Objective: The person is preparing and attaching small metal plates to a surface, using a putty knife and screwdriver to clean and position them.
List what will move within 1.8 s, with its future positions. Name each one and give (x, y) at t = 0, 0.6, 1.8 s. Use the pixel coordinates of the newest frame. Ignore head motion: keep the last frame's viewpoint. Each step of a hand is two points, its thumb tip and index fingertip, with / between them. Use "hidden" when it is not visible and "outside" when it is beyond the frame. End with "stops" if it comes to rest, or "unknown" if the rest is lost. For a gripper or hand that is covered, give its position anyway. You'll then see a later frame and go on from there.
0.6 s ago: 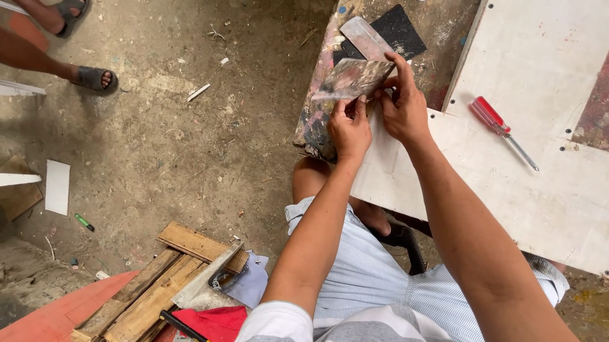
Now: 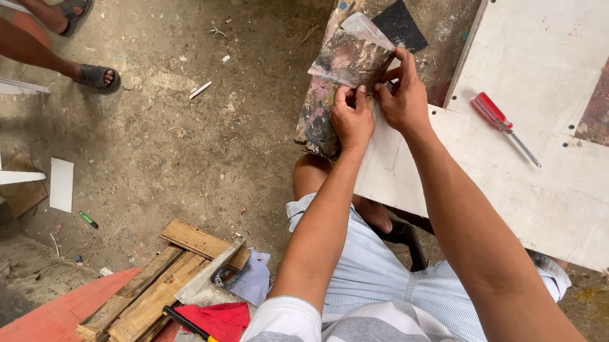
shiny square metal plate: (351, 62) (348, 77) (396, 80)
left hand: (361, 86)/(358, 97) (363, 95)/(357, 108) (383, 114)/(381, 108)
right hand: (379, 87)/(391, 53) (379, 89)/(381, 43) (395, 83)/(419, 44)

